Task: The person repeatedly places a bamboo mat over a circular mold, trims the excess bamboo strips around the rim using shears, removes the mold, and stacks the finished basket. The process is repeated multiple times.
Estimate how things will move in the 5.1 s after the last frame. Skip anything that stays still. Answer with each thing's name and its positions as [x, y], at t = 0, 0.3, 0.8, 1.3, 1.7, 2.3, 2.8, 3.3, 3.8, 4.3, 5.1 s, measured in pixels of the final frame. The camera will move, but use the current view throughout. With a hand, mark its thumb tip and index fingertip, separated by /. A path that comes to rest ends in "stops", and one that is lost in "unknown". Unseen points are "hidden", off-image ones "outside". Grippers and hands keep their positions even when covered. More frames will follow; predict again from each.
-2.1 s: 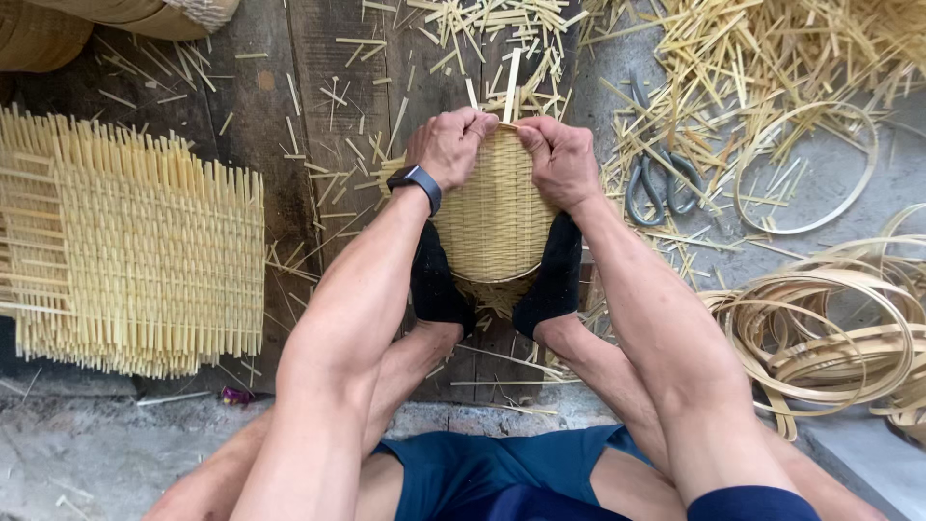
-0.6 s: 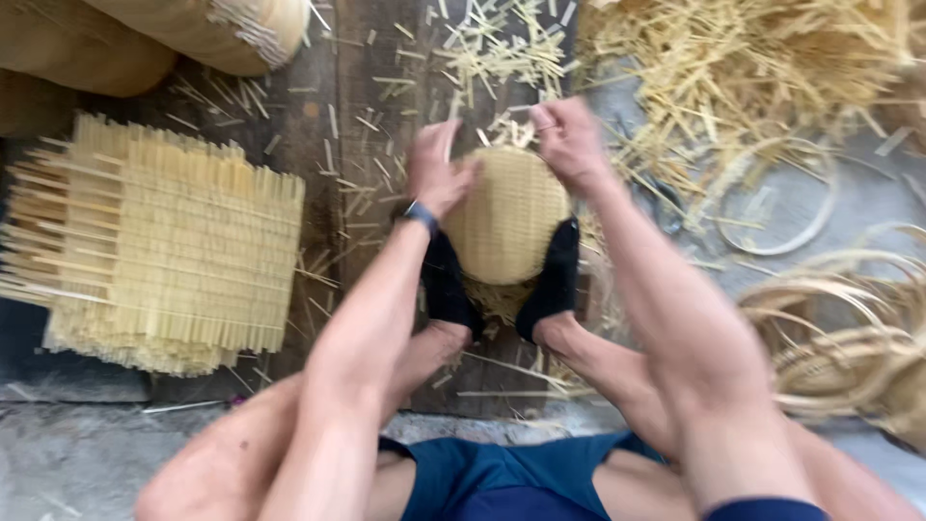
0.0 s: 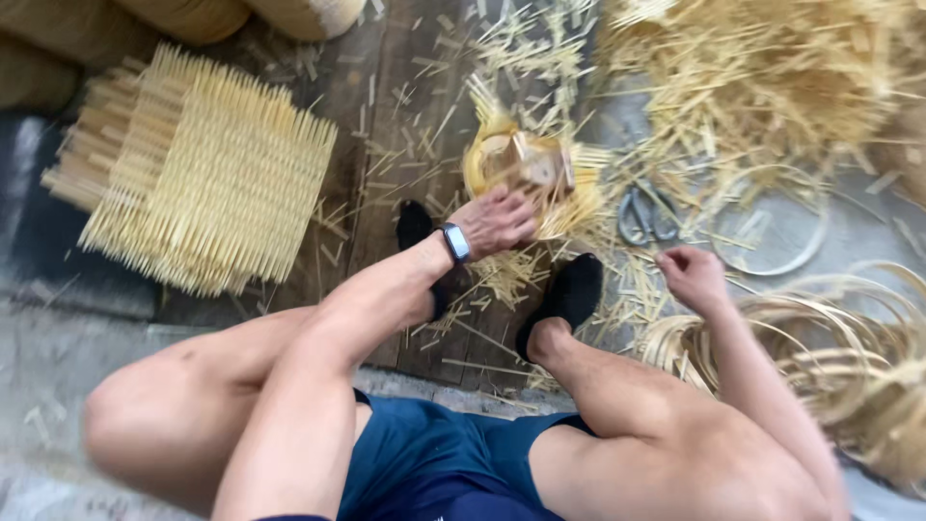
round woven bamboo basket: [527, 171] [512, 156] [527, 165] [523, 169] [517, 159] [512, 178] [509, 168] [537, 166] [539, 171] [541, 181] [537, 179]
round wooden mold with handle: [527, 164] [510, 160] [526, 168] [524, 168] [519, 159] [514, 180] [511, 171] [539, 167] [542, 175] stops
large metal shears: [645, 203] [643, 189] [646, 239] [687, 205] [583, 190] [642, 192] [581, 196] [601, 211] [613, 203] [612, 200] [594, 184]
left hand: [521, 229]/[527, 219] [553, 237]/[568, 231] [550, 211]/[505, 134] [530, 214]/[506, 128] [542, 195]/[493, 120] [502, 228]/[528, 147] [513, 219]/[512, 144] [565, 211]/[539, 144] [552, 221]/[550, 152] [530, 231]/[564, 176] [560, 210]/[535, 162]
right hand: [660, 254]/[665, 253] [637, 221]/[663, 206] [626, 258]/[647, 261] [648, 224]/[651, 231] [565, 211]/[578, 230] [611, 217]/[615, 229] [563, 220]/[576, 248] [603, 239]/[633, 235] [626, 213]/[643, 220] [631, 214]/[644, 215] [616, 209]/[631, 197]

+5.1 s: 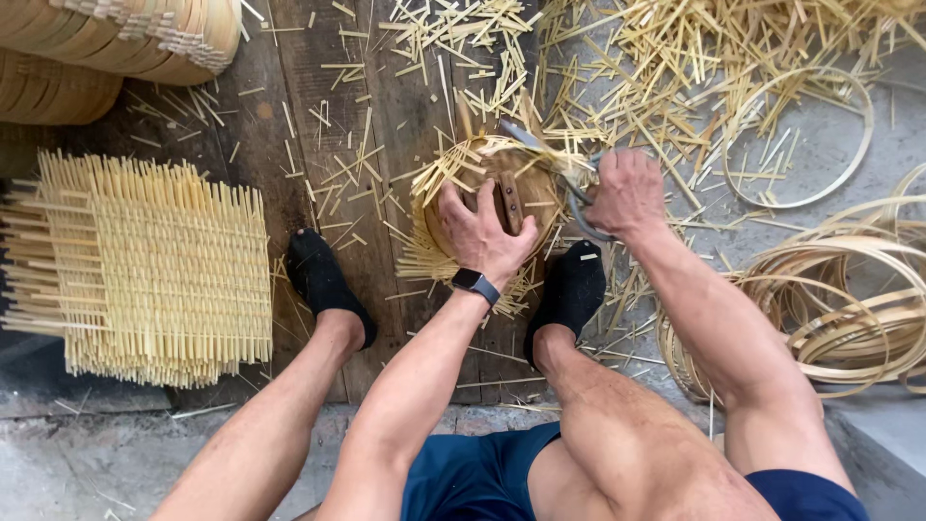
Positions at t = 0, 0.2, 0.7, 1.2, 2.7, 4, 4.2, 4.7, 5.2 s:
round woven bamboo basket: [489, 200] [484, 204] [477, 206] [478, 205] [479, 217] [462, 189] [465, 189] [487, 214] [505, 221]
round wooden mold with handle: [495, 201] [489, 206] [482, 206] [484, 209] [480, 218] [468, 190] [469, 190] [485, 223] [501, 230]
large metal shears: [567, 168] [585, 180] [581, 179] [580, 176] [576, 164] [646, 241] [666, 171] [663, 152] [649, 160]
left hand: [528, 219]/[484, 178] [517, 233]/[492, 186] [509, 233]/[449, 167] [496, 251]/[475, 175] [527, 248]/[497, 171] [514, 209]/[463, 155] [503, 213]/[453, 153] [483, 152]/[478, 147] [515, 160]/[508, 153]
right hand: [599, 189]/[614, 171] [604, 191]/[626, 183] [597, 191]/[615, 182] [610, 205]/[622, 176] [568, 200]/[607, 167] [645, 266]/[665, 263] [666, 191]/[693, 190] [627, 200]/[650, 182] [556, 199]/[561, 205]

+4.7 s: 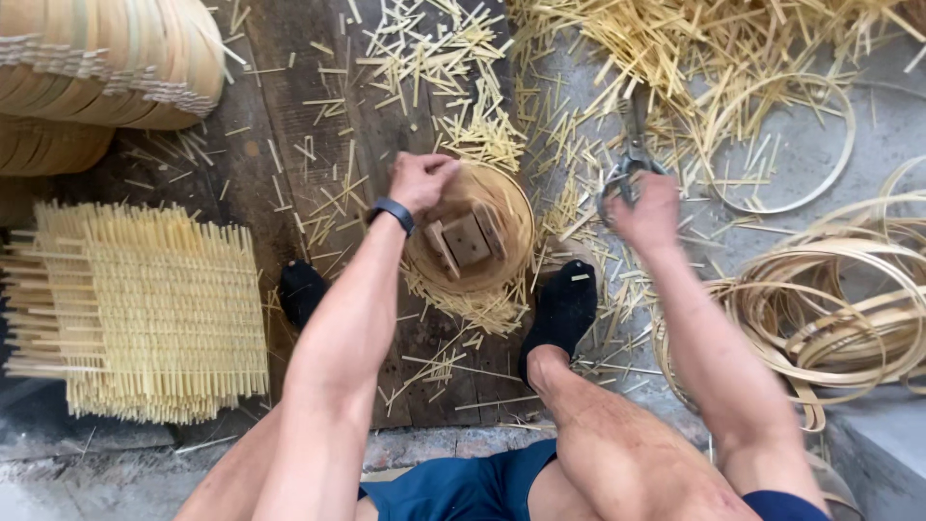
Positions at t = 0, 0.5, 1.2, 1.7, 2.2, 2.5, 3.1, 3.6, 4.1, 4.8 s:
round woven bamboo basket: [466, 226] [484, 231] [471, 239] [475, 236] [471, 224] [464, 219] [466, 200] [450, 203] [370, 207] hidden
round wooden mold with handle: [464, 234] [481, 241] [472, 246] [472, 233] [470, 226] [463, 221] [488, 217] [499, 231] [543, 232] [522, 229]
left hand: [458, 164]/[453, 159] [491, 170]/[484, 164] [421, 219]/[411, 212] [406, 218]/[412, 216] [430, 259]/[436, 257] [453, 272]/[454, 264] [446, 259]/[435, 224] [392, 206]/[410, 194] [343, 256]/[354, 255] [479, 178]/[489, 196]
right hand: [604, 204]/[625, 185] [533, 207]/[539, 212] [527, 237]/[527, 232] [534, 229]/[529, 229] [523, 237]/[521, 248] [511, 250]/[508, 251] [500, 223]/[502, 203] [514, 236]/[497, 216] [575, 240]/[545, 223] [564, 239]/[530, 224]

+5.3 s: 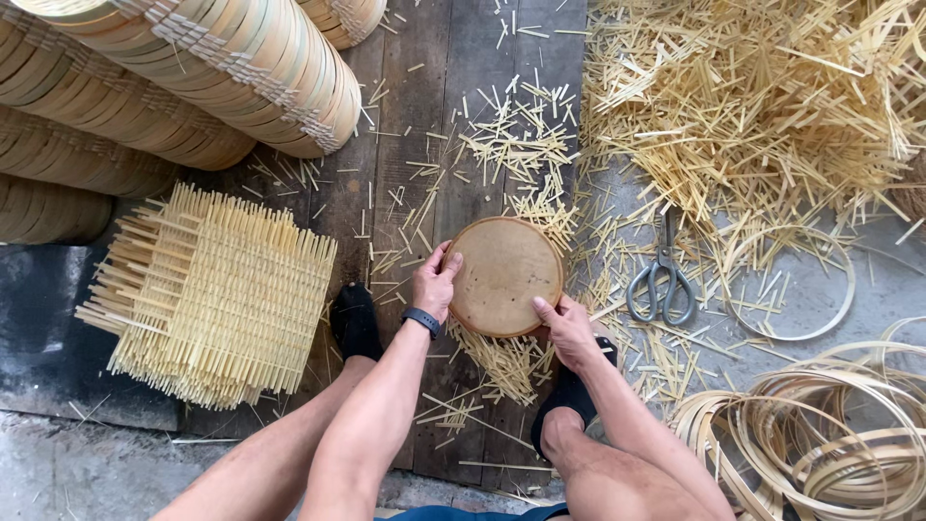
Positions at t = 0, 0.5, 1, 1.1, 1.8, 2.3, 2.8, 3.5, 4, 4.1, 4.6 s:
woven bamboo mat: [234, 292] [234, 292] [225, 284] [230, 287] [502, 275] [501, 265] [490, 273] [522, 280] stops
thin bamboo hoop: [789, 282] [789, 282] [789, 282] [789, 282] [789, 282] [789, 282] [820, 295] [824, 407] [577, 374] [564, 380] [528, 377]
left hand: [459, 255]/[456, 241] [331, 292]/[269, 251] [315, 313]/[286, 288] [294, 293]/[277, 267] [502, 328]/[502, 295] [443, 272]/[438, 259] [428, 271]/[396, 246] [637, 363]/[656, 353] [471, 223]/[475, 253] [469, 218]/[470, 254] [478, 226]/[468, 253]
right hand: [537, 299]/[531, 292] [561, 303]/[550, 306] [578, 310]/[564, 309] [582, 307]/[567, 306] [564, 294]/[567, 284] [576, 292]/[580, 284] [739, 334]/[753, 329] [765, 289]/[757, 302] [714, 226]/[694, 281] [692, 237]/[688, 294] [650, 248]/[654, 303]

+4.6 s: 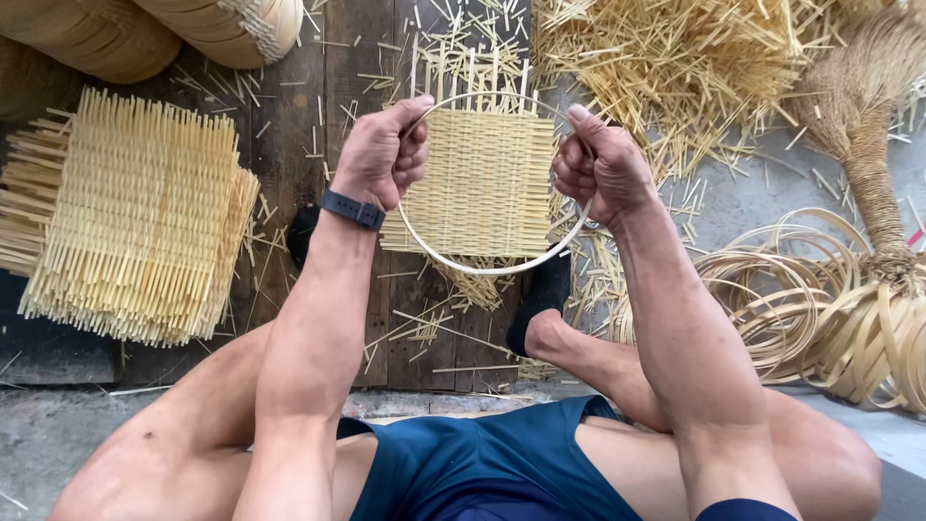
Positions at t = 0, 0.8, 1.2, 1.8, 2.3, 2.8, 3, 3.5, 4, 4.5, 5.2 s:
woven bamboo mat: [472, 181] [472, 181] [472, 181] [472, 181] [472, 181] [472, 181] [472, 181] [471, 156] [470, 148] [459, 143] [453, 168]
thin bamboo hoop: [495, 182] [455, 144] [449, 156] [455, 165] [456, 183] [454, 185] [455, 190] [468, 165] [468, 152] [460, 130] [456, 158]
left hand: [419, 97]/[412, 127] [383, 149]/[381, 144] [389, 176]/[379, 169] [388, 177]/[379, 171] [390, 189]/[380, 183] [393, 193]/[384, 190] [396, 203]/[385, 199] [452, 116]/[453, 112] [451, 112]/[448, 110] [445, 111]/[444, 122] [443, 117]/[426, 138]
right hand: [579, 106]/[585, 159] [522, 149]/[525, 146] [507, 171]/[510, 167] [512, 173]/[514, 168] [516, 184]/[520, 178] [518, 187]/[521, 179] [518, 192]/[523, 186] [444, 227]/[428, 173] [421, 227]/[427, 173] [462, 116]/[462, 105] [479, 117]/[480, 149]

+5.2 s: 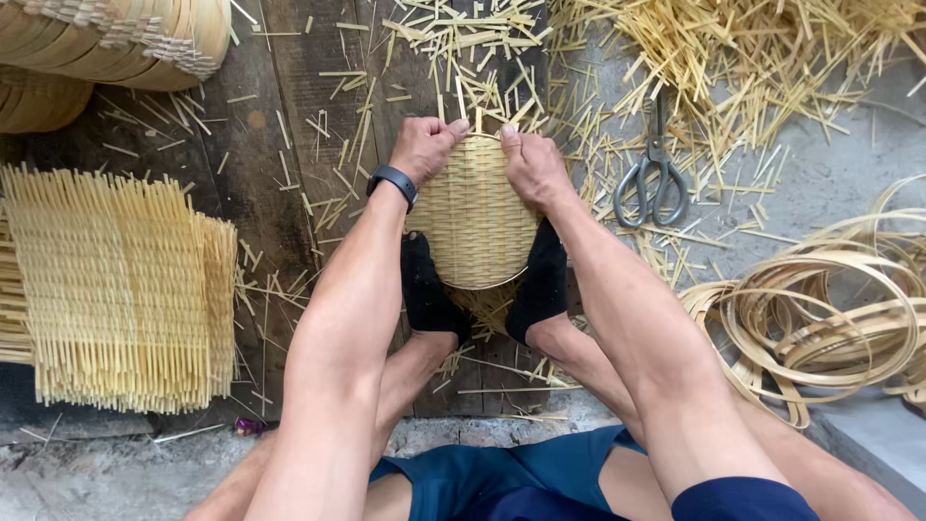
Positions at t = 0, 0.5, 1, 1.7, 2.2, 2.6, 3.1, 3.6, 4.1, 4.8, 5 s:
round wooden mold with handle: hidden hidden hidden [520, 166] [464, 209] [476, 218] [475, 222] [488, 223] [500, 227] [497, 223] [506, 229]
large metal shears: [654, 168] [654, 168] [654, 168] [654, 168] [636, 178] [634, 245] [583, 236] [580, 225] [566, 204] [590, 200] [585, 202]
woven bamboo mat: [476, 207] [478, 218] [480, 216] [532, 166] [464, 206] [471, 217] [469, 220] [484, 221] [494, 227] [488, 221] [496, 227]
left hand: [464, 122]/[447, 151] [412, 127]/[396, 121] [412, 172]/[415, 189] [494, 207]/[513, 206] [499, 215]/[406, 193] [499, 235]/[440, 176] [498, 247]/[451, 172] [502, 259]/[483, 184] [504, 271]/[500, 187] [516, 267]/[489, 193] [515, 268]/[491, 195]
right hand: [507, 124]/[513, 156] [437, 146]/[441, 154] [414, 160]/[441, 158] [752, 238]/[759, 246] [621, 219]/[650, 195] [603, 268]/[616, 267] [560, 257]/[571, 264] [575, 247]/[613, 224] [588, 211]/[611, 203] [607, 208]/[621, 200] [591, 222]/[620, 202]

